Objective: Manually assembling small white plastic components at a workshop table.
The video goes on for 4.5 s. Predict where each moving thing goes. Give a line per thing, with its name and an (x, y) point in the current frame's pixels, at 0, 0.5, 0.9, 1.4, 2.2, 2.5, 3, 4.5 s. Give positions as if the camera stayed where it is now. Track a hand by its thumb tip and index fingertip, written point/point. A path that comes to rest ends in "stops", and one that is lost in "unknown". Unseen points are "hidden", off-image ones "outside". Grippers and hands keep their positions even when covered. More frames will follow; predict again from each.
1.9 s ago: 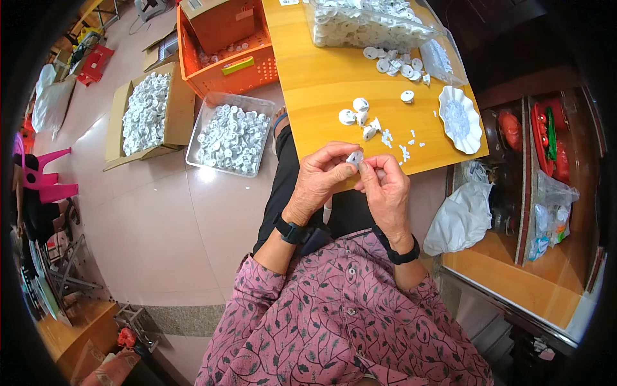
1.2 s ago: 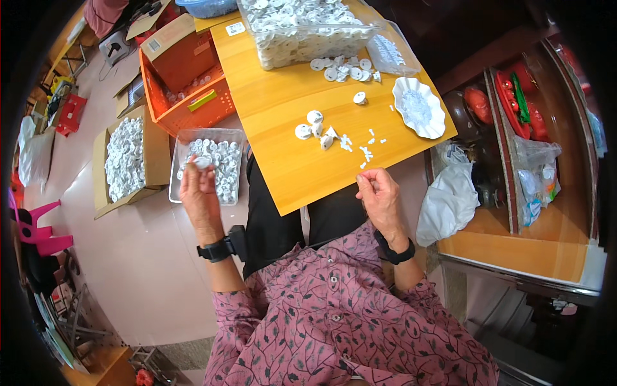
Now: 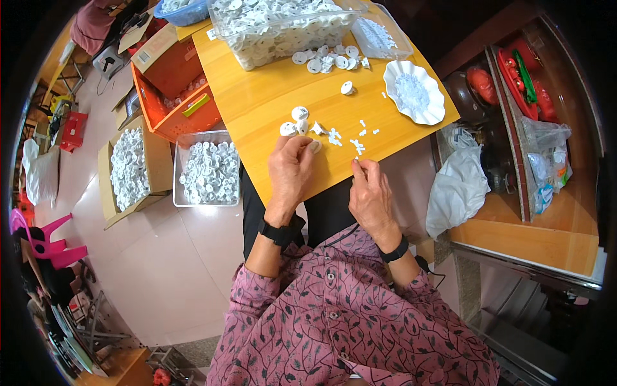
white round plastic cap: (314, 146) (307, 156) (310, 158) (318, 159) (326, 162) (328, 165) (321, 166) (321, 166)
tiny white plastic pin: (356, 158) (352, 173) (350, 174) (328, 170) (337, 169) hidden hidden hidden
left hand: (312, 146)/(309, 141) (298, 151)/(303, 151) (298, 157)/(304, 153) (308, 161)/(311, 146) (324, 170)/(321, 152) (326, 175)/(324, 156) (314, 170)/(319, 152) (316, 174)/(321, 152)
right hand: (358, 179)/(357, 163) (354, 179)/(354, 176) (350, 177)/(354, 171) (334, 169)/(330, 162) (344, 167)/(343, 162) (343, 167)/(341, 162) (338, 167)/(337, 164) (331, 169)/(332, 164)

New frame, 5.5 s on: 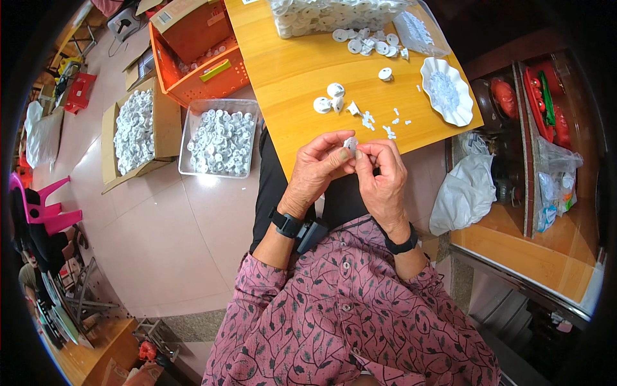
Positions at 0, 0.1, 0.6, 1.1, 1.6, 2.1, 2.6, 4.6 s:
left hand: (344, 151)/(350, 134) (345, 151)/(350, 132) (349, 154)/(352, 134) (338, 148)/(345, 129) (341, 149)/(348, 131) (340, 147)/(349, 131) (333, 142)/(346, 128) (251, 123)/(256, 117)
right hand: (361, 153)/(364, 149) (360, 153)/(364, 149) (359, 155)/(365, 150) (356, 154)/(361, 147) (356, 153)/(359, 149) (355, 152)/(360, 149) (359, 153)/(358, 144) (384, 158)/(383, 150)

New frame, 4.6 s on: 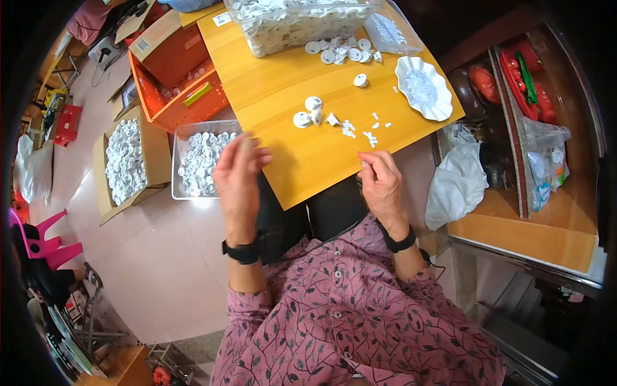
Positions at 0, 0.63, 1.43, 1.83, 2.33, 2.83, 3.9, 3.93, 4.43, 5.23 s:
white round plastic cap: (332, 119) (339, 128) (328, 142) stops
tiny white plastic pin: hidden (370, 146) (357, 151) (356, 157) (355, 164) (365, 154) hidden hidden (346, 168) (347, 168)
left hand: (235, 146)/(240, 139) (335, 133)/(337, 120) (326, 146)/(324, 136) (326, 148)/(326, 138) (324, 145)/(318, 134) (315, 148)/(309, 140) (343, 162)/(347, 165) (343, 162)/(347, 164) (341, 164)/(347, 160) (331, 164)/(328, 147)
right hand: (368, 164)/(366, 156) (378, 162)/(374, 150) (374, 165)/(371, 153) (363, 173)/(361, 160) (362, 174)/(360, 166) (367, 159)/(370, 158) (354, 169)/(356, 155) (354, 169)/(355, 155) (354, 169)/(354, 153) (352, 170)/(353, 165)

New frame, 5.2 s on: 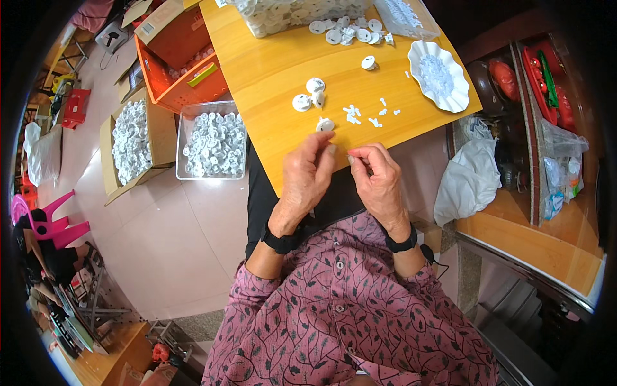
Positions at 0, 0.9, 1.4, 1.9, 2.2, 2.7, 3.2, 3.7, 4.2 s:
white round plastic cap: (326, 125) (339, 144) (343, 146) (338, 146) stops
left hand: (331, 151)/(329, 133) (336, 139)/(334, 135) (338, 154)/(342, 132) (337, 158)/(337, 130) (339, 161)/(337, 133) stops
right hand: (354, 159)/(356, 154) (358, 147)/(357, 141) (359, 146)/(359, 140) (353, 148)/(356, 143) stops

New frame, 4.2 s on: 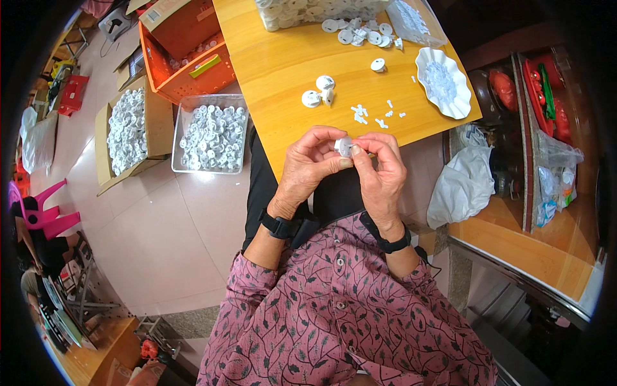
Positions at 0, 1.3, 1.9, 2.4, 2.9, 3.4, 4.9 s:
left hand: (348, 161)/(343, 135) (348, 163)/(345, 137) (351, 167)/(350, 144) (349, 167)/(347, 139) (348, 167)/(346, 139) (348, 166)/(346, 141) (316, 107)/(313, 90)
right hand: (357, 149)/(360, 146) (357, 152)/(361, 147) (357, 155)/(362, 150) (356, 153)/(360, 148) (356, 152)/(359, 149) (357, 149)/(359, 148) (368, 165)/(369, 153)

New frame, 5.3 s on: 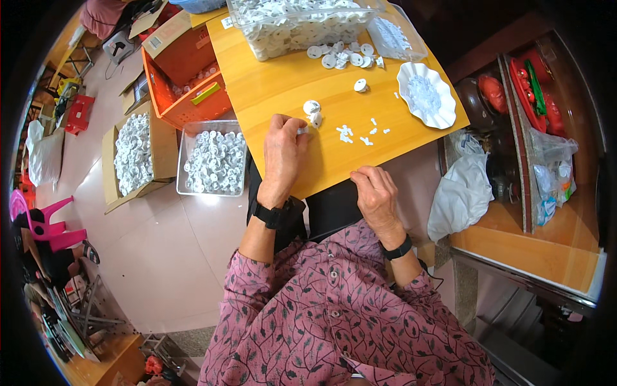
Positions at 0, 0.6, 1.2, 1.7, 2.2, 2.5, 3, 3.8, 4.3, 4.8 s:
white round plastic cap: (302, 129) (314, 148) (322, 161) (322, 164) stops
left hand: (307, 135)/(302, 125) (302, 148)/(311, 135) (306, 160)/(319, 149) (309, 160)/(323, 154) (312, 162)/(324, 155) (311, 160)/(323, 155) (312, 160)/(324, 157) stops
right hand: (357, 179)/(356, 175) (350, 170)/(349, 165) (338, 164)/(339, 161) (332, 164)/(332, 162) (330, 166)/(334, 162) (333, 165)/(335, 161) stops

